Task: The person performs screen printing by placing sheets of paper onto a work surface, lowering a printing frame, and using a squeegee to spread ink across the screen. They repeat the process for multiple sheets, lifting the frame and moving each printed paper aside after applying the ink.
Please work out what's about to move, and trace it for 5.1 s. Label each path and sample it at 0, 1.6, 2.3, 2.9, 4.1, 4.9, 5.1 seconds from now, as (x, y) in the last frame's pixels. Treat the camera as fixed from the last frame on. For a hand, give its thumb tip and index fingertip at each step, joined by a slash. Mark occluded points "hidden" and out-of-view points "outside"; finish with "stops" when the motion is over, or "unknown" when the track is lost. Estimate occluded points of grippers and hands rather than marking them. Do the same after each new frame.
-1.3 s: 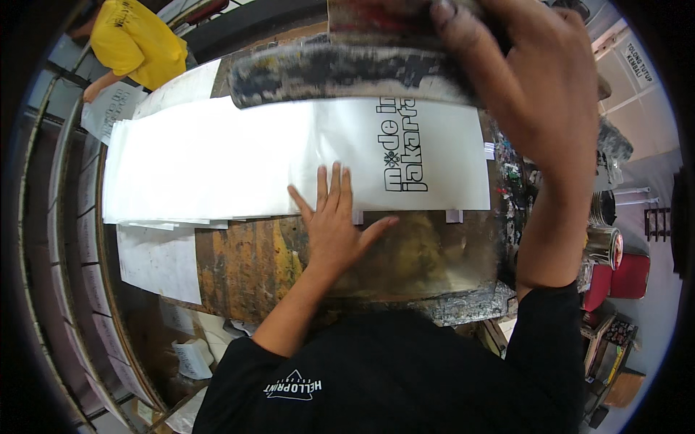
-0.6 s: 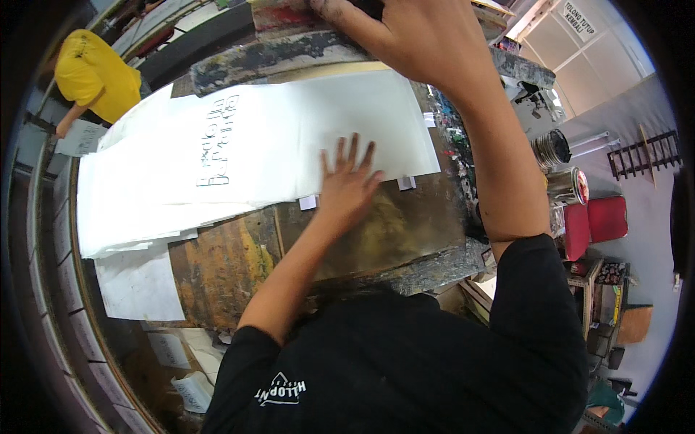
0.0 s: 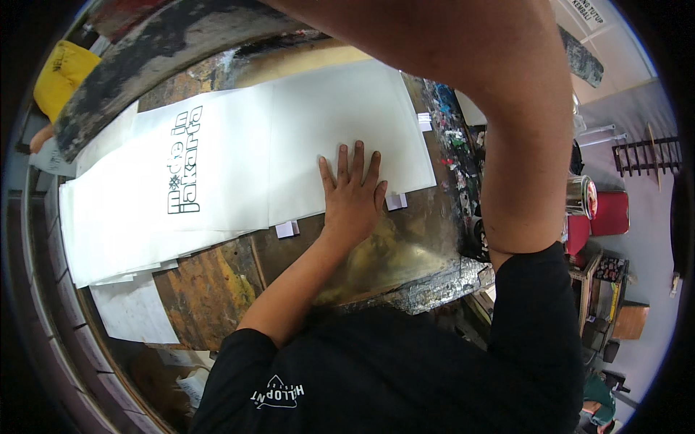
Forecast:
ink-stained screen printing frame: (233, 27) (338, 141) (290, 142) (245, 105) (283, 36) (324, 142) (337, 138)
wooden squeegee: (136, 11) (312, 59) (331, 100) (271, 24) (167, 7) (341, 143) (358, 213)
white paper sheet: (342, 141) hidden (342, 155) (336, 139) (95, 80) stops
white paper sheet: hidden hidden hidden hidden (329, 140) (324, 209) hidden
left hand: (381, 184)/(374, 153) (304, 270)/(249, 229) (311, 222)/(241, 186) (327, 223)/(261, 187) (368, 175)/(362, 148) (283, 222)/(235, 167) (300, 257)/(246, 215)
right hand: outside (289, 72)/(298, 58) (277, 118)/(310, 54) (176, 29)/(306, 6) (105, 40)/outside (292, 152)/(326, 93) (347, 229)/(336, 207)

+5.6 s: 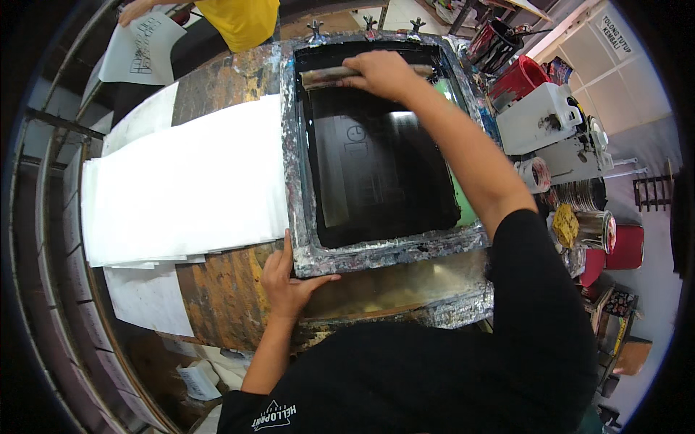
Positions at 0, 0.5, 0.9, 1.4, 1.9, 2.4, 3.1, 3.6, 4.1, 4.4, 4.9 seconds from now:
ink-stained screen printing frame: (382, 157) (388, 153) (402, 151) (363, 53) (409, 83) (351, 22) (395, 160) (380, 156) (393, 163) (377, 162) (350, 59)
wooden squeegee: (367, 75) (398, 196) (442, 113) outside (335, 14) (387, 145) (406, 212) (374, 111) (407, 232) (426, 122) hidden
white paper sheet: hidden hidden (382, 197) (360, 147) (188, 50) (188, 50) (188, 50) (188, 50) (188, 50) (188, 50) hidden
white paper sheet: hidden hidden hidden (371, 249) (377, 170) (378, 157) hidden hidden hidden (369, 242) (353, 176)
left hand: (337, 276)/(285, 229) (335, 267)/(284, 223) (347, 226)/(279, 182) (286, 188)/(257, 162) (407, 209)/(404, 175) (412, 202)/(405, 172) (334, 263)/(282, 202) (339, 276)/(288, 230) (339, 267)/(281, 219) (270, 208)/(240, 188) (275, 171)/(272, 186)
right hand: (341, 83)/(349, 70) (370, 202)/(382, 180) (376, 125)/(424, 76) outside outside/(407, 5) outside (382, 226)/(388, 193) (353, 126)/(355, 108) (387, 242)/(390, 217) (397, 133)/(420, 88) outside/(435, 21)

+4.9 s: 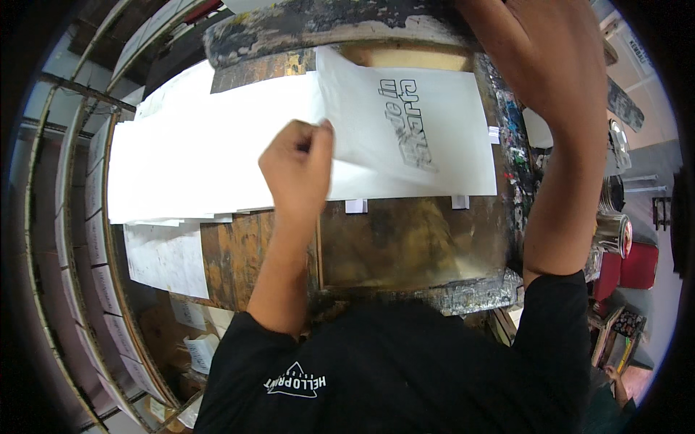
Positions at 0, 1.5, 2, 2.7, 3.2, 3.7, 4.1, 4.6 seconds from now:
ink-stained screen printing frame: (402, 22) (414, 126) (421, 130) (450, 75) (419, 17) (441, 41) (424, 13) (447, 100)
wooden squeegee: hidden (407, 89) (421, 192) (476, 39) outside outside outside (473, 110)
white paper sheet: (396, 122) (255, 26) (255, 26) (255, 26) (255, 26) hidden hidden hidden
white paper sheet: (462, 163) hidden hidden (410, 142) (354, 119) (221, 120) stops
white paper sheet: hidden hidden hidden hidden (507, 167) (415, 146) (415, 136) (413, 199)
left hand: (315, 133)/(310, 148) (352, 245)/(315, 197) (355, 232)/(319, 191) (375, 210)/(324, 165) (257, 164)/(234, 147) (427, 185)/(427, 158) (440, 190)/(441, 164) (346, 168)/(302, 126)
right hand: outside/(465, 2) (384, 101)/(388, 88) (392, 207)/(404, 187) (408, 29)/(453, 14) outside outside/(454, 15) outside/(468, 6) (395, 116)/(434, 53)

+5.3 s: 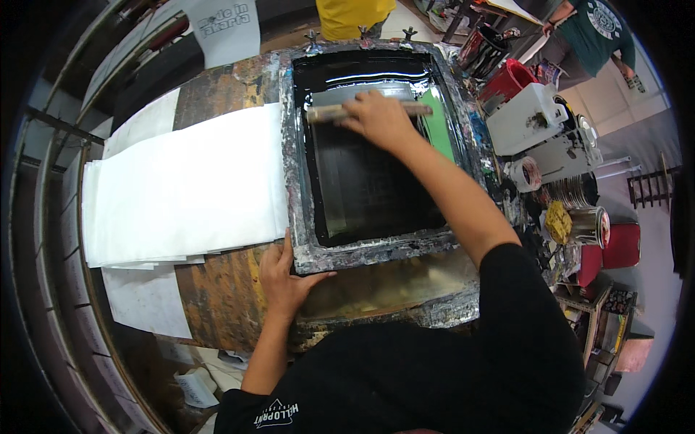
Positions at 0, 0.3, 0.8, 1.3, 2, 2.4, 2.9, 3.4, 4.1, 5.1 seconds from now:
ink-stained screen printing frame: (378, 157) (381, 153) (384, 141) (332, 37) (322, 92) (331, 89) (339, 89) (327, 96) (334, 102) (371, 102)
wooden squeegee: (369, 112) (375, 131) (434, 127) outside (415, 68) (452, 103) (452, 104) (430, 119) (428, 126) (424, 55)
white paper sheet: (373, 239) (373, 239) (373, 239) (363, 144) (228, 117) (228, 117) (228, 117) (228, 117) (228, 117) hidden
stack of blank white sheets: (185, 190) (185, 190) (185, 190) (185, 190) (180, 190) (193, 187) (201, 182) (199, 180) (164, 194) (29, 189)
left hand: (331, 273)/(288, 230) (329, 270)/(283, 225) (327, 225)/(249, 175) (324, 184)/(287, 155) (107, 209)/(95, 201) (106, 204)/(86, 198) (117, 197)/(107, 202) (101, 198)/(96, 197) (102, 205)/(85, 198) unknown
right hand: (342, 127)/(349, 111) (344, 140)/(356, 126) (382, 133)/(412, 99) outside (433, 66)/(450, 34) (450, 91)/(471, 62) (458, 101)/(472, 71) (436, 119)/(460, 88) (440, 131)/(469, 93) (340, 62)/(397, 35)

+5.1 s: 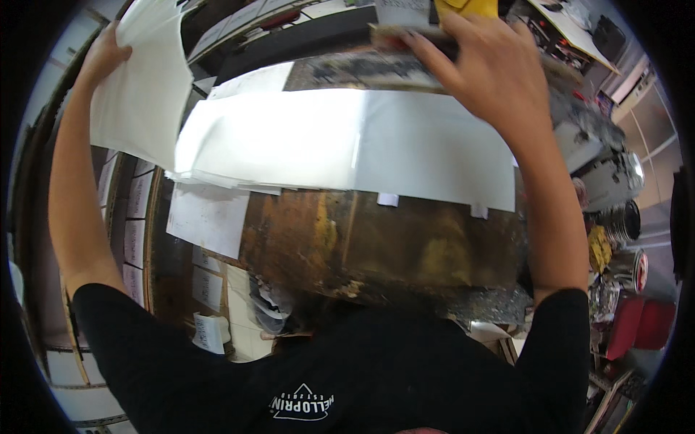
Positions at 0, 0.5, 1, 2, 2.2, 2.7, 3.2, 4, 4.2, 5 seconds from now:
ink-stained screen printing frame: (434, 74) (480, 56) (445, 52) (441, 67) (441, 65) (441, 68) (440, 59) (440, 45) (435, 43) (441, 59)
wooden squeegee: (467, 49) (423, 11) (469, 22) (562, 66) (560, 64) (559, 66) (470, 36) (458, 20) (445, 19) (395, 26)
stack of blank white sheets: (141, 87) (375, 119) (421, 144) (424, 144) (425, 142) (424, 142) (427, 144) (437, 150) (438, 151) (436, 143)
left hand: (124, 51)/(117, 24) (254, 59)/(241, 65) (354, 125)/(337, 107) (372, 201)/(379, 164) (371, 192)/(377, 163) (371, 189)/(378, 166) (437, 125)/(428, 101) (465, 112)/(455, 91) (467, 113)/(460, 90) (458, 202)/(470, 182)
right hand: (416, 46)/(453, 37) (407, 1)/(467, 33) outside/(456, 29) (419, 23)/(471, 48) (415, 17)/(473, 42) (416, 25)/(468, 48) (413, 22)/(469, 46) (411, 6)/(471, 34) (411, 2)/(470, 30) (402, 17)/(458, 46)

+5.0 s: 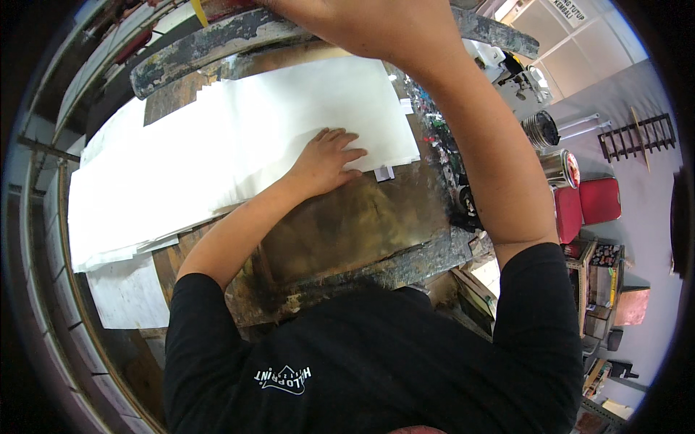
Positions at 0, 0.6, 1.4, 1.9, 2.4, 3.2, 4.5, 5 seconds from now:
ink-stained screen printing frame: (299, 27) (291, 6) (298, 19) (331, 31) (300, 37) (293, 21) (331, 118) (331, 123)
wooden squeegee: (233, 7) outside hidden hidden hidden hidden (343, 169) (315, 71)
stack of blank white sheets: (315, 122) (320, 128) (312, 125) (311, 127) (315, 127) (324, 129) (223, 143) (223, 143)
left hand: (359, 171)/(363, 146) (318, 75)/(310, 60) (310, 186)/(305, 158) (264, 203)/(262, 186) (275, 183)/(273, 170) (330, 66)/(322, 52) (301, 236)/(255, 200) (297, 238)/(250, 202)
right hand: outside/(319, 6) outside outside outside outside outside (337, 187)/(320, 164) (291, 81)/(297, 70)

